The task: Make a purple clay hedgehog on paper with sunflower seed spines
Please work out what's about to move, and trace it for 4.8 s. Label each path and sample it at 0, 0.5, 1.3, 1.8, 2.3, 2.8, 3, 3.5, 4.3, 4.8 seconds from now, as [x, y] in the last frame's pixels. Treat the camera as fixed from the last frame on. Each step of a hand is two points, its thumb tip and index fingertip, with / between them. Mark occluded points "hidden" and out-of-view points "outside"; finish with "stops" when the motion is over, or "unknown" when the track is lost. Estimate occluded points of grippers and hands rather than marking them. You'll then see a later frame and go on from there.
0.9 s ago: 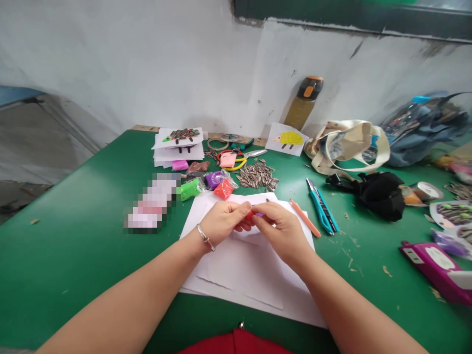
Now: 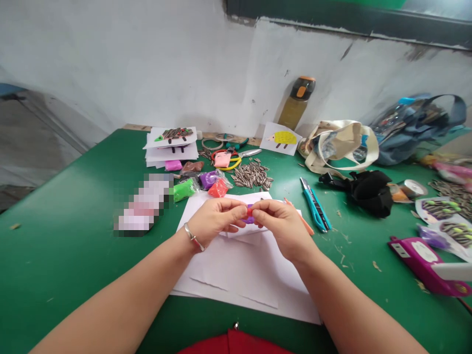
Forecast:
small red clay piece: [249, 209] [247, 213] [246, 216] [247, 221] [247, 217] [246, 223] [244, 216] [247, 217] [237, 209] [242, 215]
left hand: [251, 208]/[250, 211] [247, 213]/[244, 220] [250, 219]/[244, 224] [251, 223]/[246, 229] [250, 220]/[244, 226] [249, 220]/[243, 226] [248, 218]/[241, 224] [250, 216]/[243, 223] [241, 205]/[235, 214] [249, 209]/[243, 223]
right hand: [252, 212]/[249, 214] [255, 207]/[249, 215] [250, 216]/[250, 225] [248, 218]/[249, 226] [249, 214]/[244, 219] [245, 222]/[249, 231] [246, 217]/[244, 222] [245, 218]/[248, 228] [254, 224]/[244, 210] [246, 218]/[241, 217]

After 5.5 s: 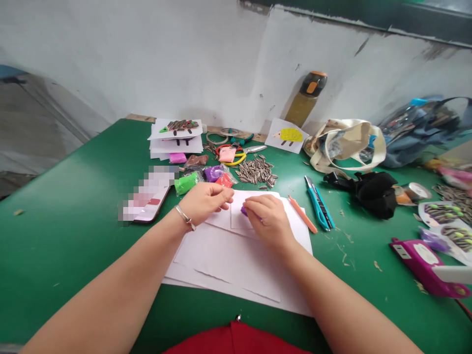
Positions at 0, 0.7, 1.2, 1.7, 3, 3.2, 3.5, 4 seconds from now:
left hand: [239, 192]/[235, 203] [233, 205]/[236, 205] [235, 212]/[236, 213] [236, 215]/[235, 218] stops
right hand: [248, 207]/[242, 211] [258, 216]/[246, 216] [250, 225]/[239, 223] [253, 222]/[245, 224] [252, 219]/[243, 218] [253, 218]/[243, 216] stops

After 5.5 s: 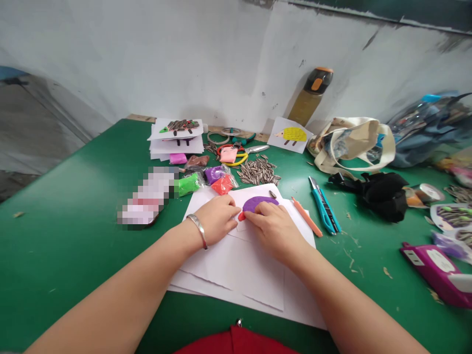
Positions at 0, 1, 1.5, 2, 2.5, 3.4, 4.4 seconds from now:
small white card with purple clay oval: [257, 204] [257, 204] [257, 204] [257, 204] [266, 204] [262, 211] [249, 218]
left hand: [236, 221]/[237, 222] [235, 222]/[238, 221] [235, 221]/[238, 221] [236, 224]/[239, 219] [246, 228]/[247, 205] [242, 228]/[239, 217] [242, 235]/[242, 226]
right hand: [255, 220]/[245, 221] [253, 227]/[242, 228] [255, 228]/[243, 228] [274, 214]/[259, 210] [296, 204]/[304, 213] [281, 202]/[276, 208] [255, 222]/[245, 226]

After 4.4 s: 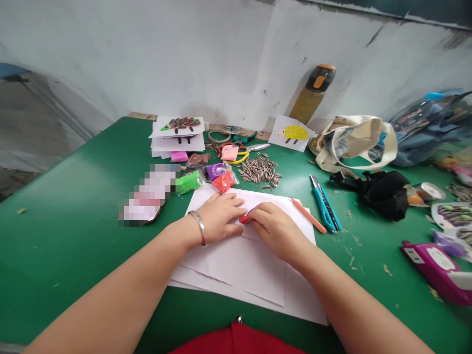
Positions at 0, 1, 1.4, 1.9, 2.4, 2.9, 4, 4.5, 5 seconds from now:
left hand: [243, 232]/[243, 224] [241, 230]/[243, 223] [241, 230]/[242, 223] [241, 231]/[242, 223] [241, 230]/[243, 223] [240, 229]/[248, 215] [239, 228]/[249, 201] stops
right hand: [255, 220]/[246, 223] [254, 220]/[247, 225] [256, 218]/[248, 223] [255, 219]/[246, 224] [255, 218]/[245, 222] [248, 215]/[244, 221] [242, 216]/[239, 226] [247, 213]/[243, 224] [253, 211]/[249, 222]

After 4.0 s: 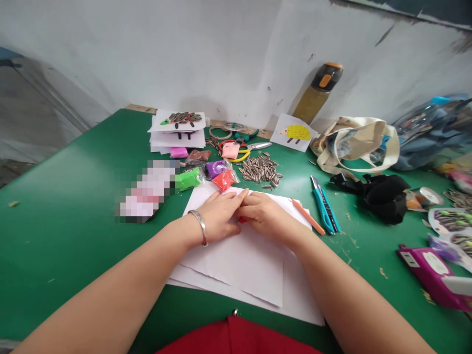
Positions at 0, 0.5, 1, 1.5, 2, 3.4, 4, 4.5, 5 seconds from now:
left hand: [239, 228]/[249, 200] [239, 229]/[250, 202] [240, 229]/[250, 202] [241, 228]/[251, 203] [240, 229]/[249, 208] [240, 230]/[249, 200] [240, 230]/[250, 201] [240, 231]/[250, 203] [240, 230]/[249, 210]
right hand: [243, 216]/[238, 226] [248, 212]/[243, 224] [253, 210]/[249, 222] [249, 211]/[244, 221] [248, 213]/[244, 223] [252, 224]/[249, 232] [255, 223]/[249, 229] [258, 222]/[250, 226] [271, 214]/[263, 218]

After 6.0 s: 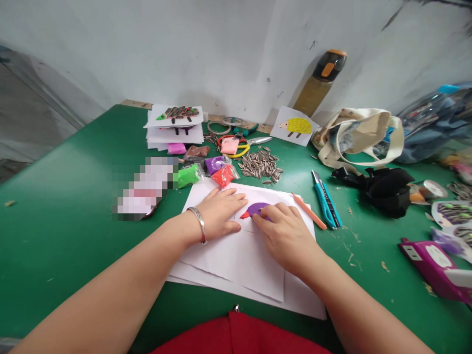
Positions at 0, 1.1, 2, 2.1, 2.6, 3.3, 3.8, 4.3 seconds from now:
right hand: [266, 224]/[254, 221] [269, 227]/[255, 224] [256, 227]/[243, 221] [258, 226]/[243, 220] [260, 224]/[245, 217] [254, 228]/[243, 223] stops

